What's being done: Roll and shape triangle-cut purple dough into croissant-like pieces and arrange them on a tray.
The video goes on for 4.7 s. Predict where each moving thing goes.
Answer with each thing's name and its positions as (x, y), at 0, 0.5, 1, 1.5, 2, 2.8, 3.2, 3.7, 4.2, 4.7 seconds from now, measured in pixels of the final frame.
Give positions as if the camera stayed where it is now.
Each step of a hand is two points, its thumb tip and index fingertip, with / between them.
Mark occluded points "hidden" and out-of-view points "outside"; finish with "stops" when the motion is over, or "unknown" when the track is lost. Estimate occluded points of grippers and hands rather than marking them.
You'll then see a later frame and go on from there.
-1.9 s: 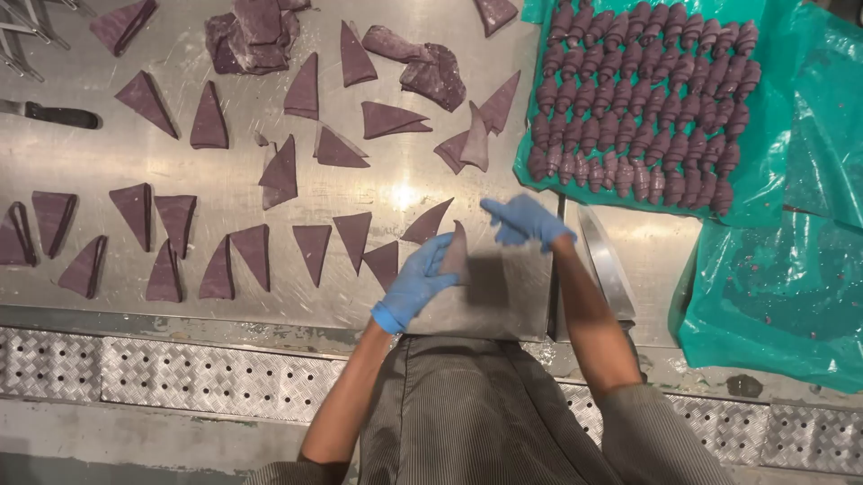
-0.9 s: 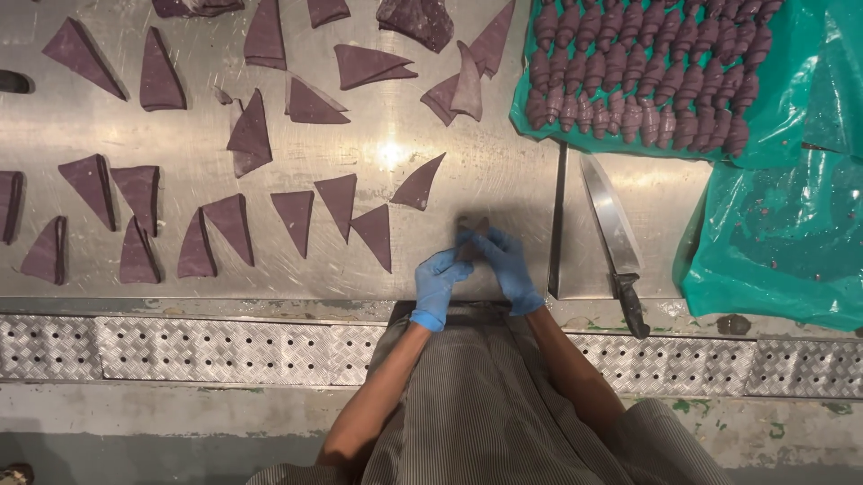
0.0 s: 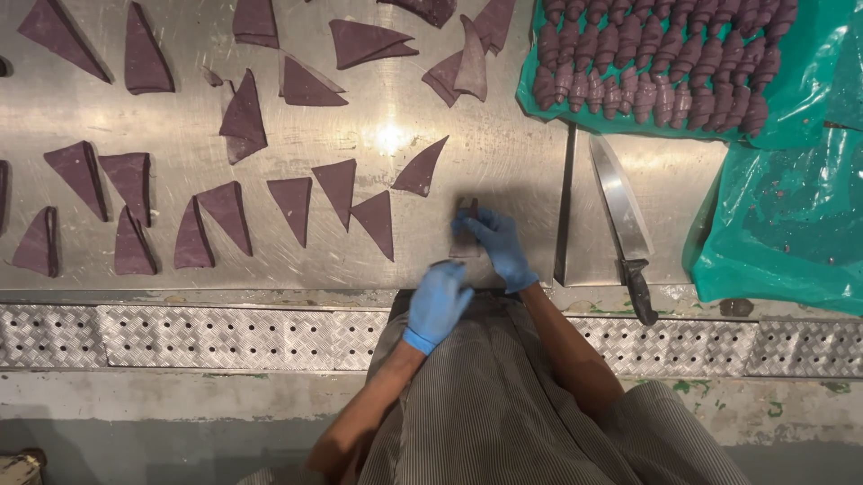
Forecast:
purple dough piece: (465, 232) (464, 227) (470, 209) (469, 187) (468, 193) (460, 221) stops
left hand: (471, 292)/(463, 265) (490, 290)/(475, 244) (491, 292)/(481, 245) (494, 292)/(481, 245) (491, 291)/(490, 247) (435, 260)/(444, 250) (438, 256)/(441, 251) (442, 253)/(448, 243) (448, 258)/(445, 253) (451, 249)/(448, 234)
right hand: (469, 222)/(461, 212) (468, 222)/(460, 215) (469, 171)/(462, 173) (470, 115)/(463, 120) (472, 109)/(464, 111) (490, 260)/(470, 248) (480, 257)/(473, 248) (475, 261)/(474, 247) (464, 261)/(471, 246) (463, 262)/(464, 246)

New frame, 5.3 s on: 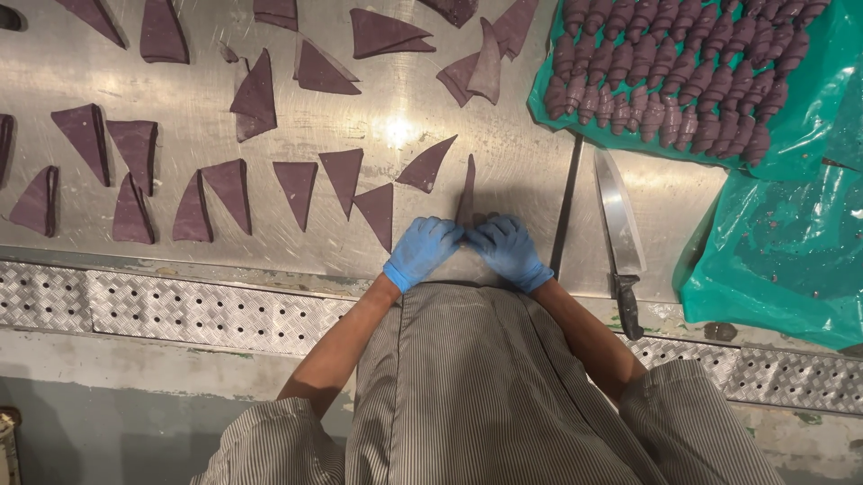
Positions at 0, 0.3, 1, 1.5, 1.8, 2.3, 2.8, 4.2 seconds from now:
purple dough piece: (467, 209) (466, 209) (467, 198) (468, 190) (468, 178) (492, 173) (510, 165) (563, 155)
left hand: (454, 246)/(460, 232) (459, 247)/(461, 227) (461, 226)/(463, 209) (463, 216)/(465, 193) (466, 204)/(477, 179) (481, 176)/(493, 158) (507, 189)/(517, 157) (558, 157)/(584, 135)
right hand: (472, 242)/(469, 228) (470, 241)/(472, 229) (469, 228)/(471, 207) (469, 215)/(473, 195) (474, 205)/(483, 178) (498, 185)/(505, 131) (525, 187)/(536, 119) (586, 161)/(606, 101)

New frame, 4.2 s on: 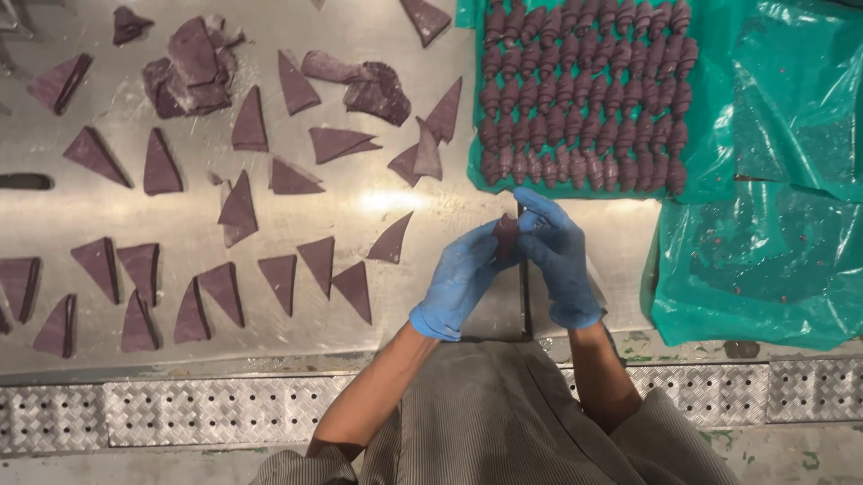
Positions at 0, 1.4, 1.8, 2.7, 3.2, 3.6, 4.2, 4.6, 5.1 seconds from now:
purple dough piece: (507, 237) (542, 10) (542, 10) hidden hidden hidden hidden hidden hidden
purple dough piece: (427, 152) (437, 143) (449, 169) (453, 311) (447, 301) (451, 283) (447, 263) (445, 287) (447, 303)
left hand: (490, 241)/(510, 221) (441, 170)/(428, 164) (447, 177)/(440, 173) (444, 331)/(442, 341) (482, 359)/(464, 316) (486, 362)/(470, 319) (488, 361)/(471, 318) (456, 351)/(444, 318) (435, 340)/(439, 327)
right hand: (517, 240)/(522, 193) outside (493, 206)/(472, 214) (452, 293)/(444, 292) (449, 289)/(440, 286) (449, 251)/(441, 253) (445, 184)/(435, 192) (468, 306)/(469, 271) (474, 342)/(468, 327)

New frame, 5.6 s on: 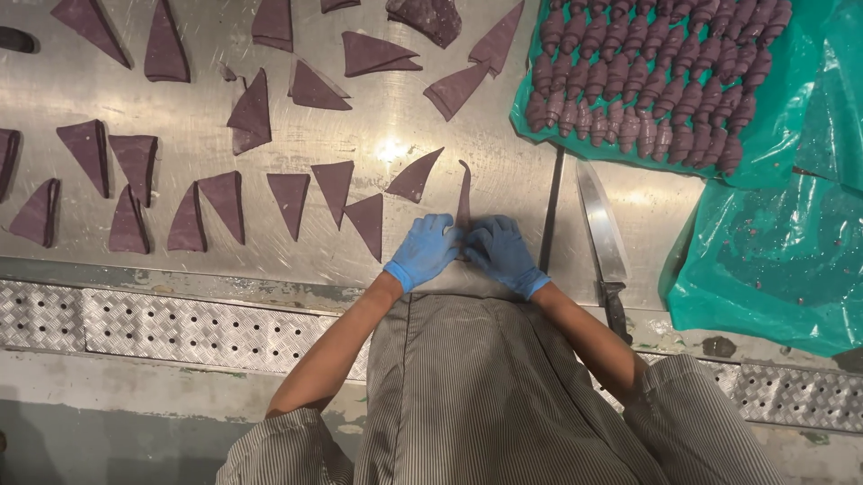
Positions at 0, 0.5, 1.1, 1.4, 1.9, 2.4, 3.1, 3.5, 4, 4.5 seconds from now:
purple dough piece: (464, 216) (462, 222) (460, 218) (459, 217) (460, 214) (459, 207) (467, 193) (482, 193) (489, 204) (494, 208)
left hand: (458, 250)/(456, 234) (449, 266)/(445, 259) (457, 245)/(451, 234) (455, 262)/(456, 247) (445, 250)/(455, 235) (452, 241)/(452, 226) (466, 208)/(466, 190) (478, 199)/(487, 185) (483, 216)/(485, 182) (490, 221)/(496, 187)
right hand: (467, 252)/(469, 238) (472, 271)/(474, 251) (467, 253)/(475, 238) (470, 255)/(467, 243) (463, 252)/(465, 236) (460, 245)/(462, 222) (476, 212)/(495, 168) (495, 207)/(489, 160) (508, 213)/(505, 162) (511, 215)/(506, 162)

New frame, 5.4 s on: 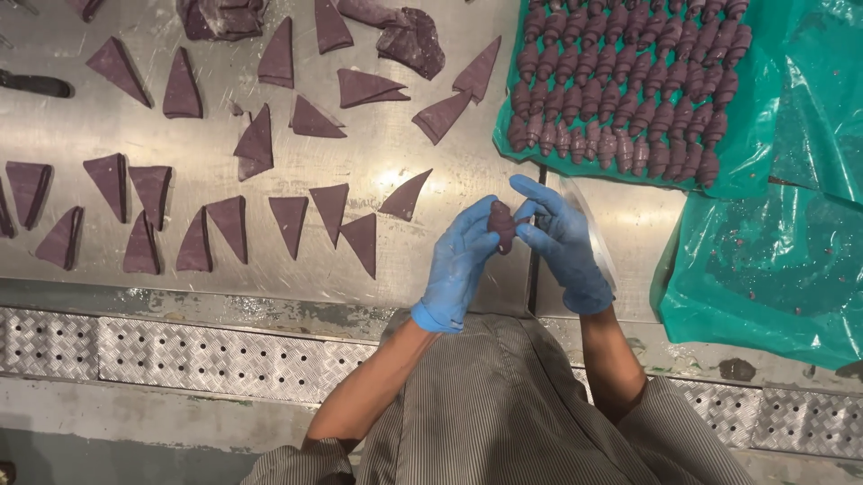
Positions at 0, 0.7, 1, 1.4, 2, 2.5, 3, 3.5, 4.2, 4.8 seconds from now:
purple dough piece: (502, 225) (560, 144) (642, 1) outside outside stops
purple dough piece: (405, 197) (405, 197) (405, 197) (433, 184) (431, 209) (421, 219) (416, 238) (411, 248) (415, 236) (346, 241)
purple dough piece: (405, 197) (405, 197) (405, 197) (433, 184) (431, 208) (420, 218) (417, 236) (411, 246) (418, 237) (477, 136)
left hand: (492, 235)/(494, 202) (539, 146)/(541, 117) (483, 139)/(468, 117) (429, 208)/(421, 180) (435, 224)/(427, 215) (420, 211)/(408, 193) (425, 257)/(420, 227) (415, 257)/(416, 230) (409, 233)/(421, 217) (327, 243)/(340, 232)
right hand: (519, 232)/(518, 184) (560, 165)/(549, 142) (630, 13)/(633, 22) outside/(621, 10) (558, 88)/(561, 73) (446, 239)/(444, 219) (429, 254)/(424, 236) (429, 255)/(422, 246) (447, 234)/(443, 226) (528, 119)/(520, 115)

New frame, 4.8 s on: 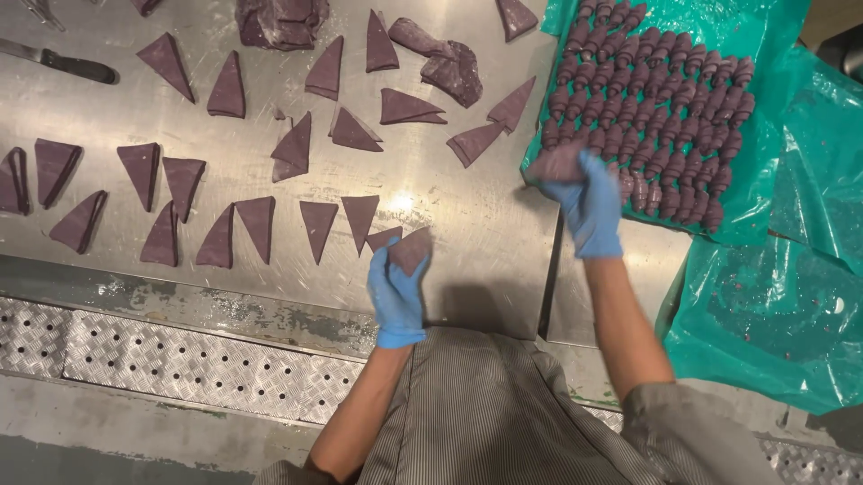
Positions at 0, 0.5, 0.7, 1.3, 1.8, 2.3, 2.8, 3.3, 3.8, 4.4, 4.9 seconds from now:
purple dough piece: (410, 251) (441, 250) (460, 255) (456, 281) (456, 279) (461, 253) (460, 237) (459, 255) (456, 270) stops
purple dough piece: (557, 164) (509, 123) stops
left hand: (380, 251)/(393, 242) (431, 264)/(424, 244) (451, 266)/(448, 255) (450, 330)/(448, 318) (477, 343)/(466, 299) (481, 343)/(469, 298) (483, 342)/(471, 296) (459, 328)/(464, 300) (438, 312)/(441, 289) (452, 292)/(445, 284) (439, 305)/(447, 291)
right hand: (588, 156)/(580, 151) (493, 199)/(485, 215) (480, 247)/(462, 265) (463, 272)/(452, 269) (457, 273)/(449, 270) (463, 215)/(453, 219) (467, 165)/(456, 171) (476, 268)/(479, 240) (467, 314)/(475, 284) (464, 301)/(468, 287) (469, 313)/(468, 297)

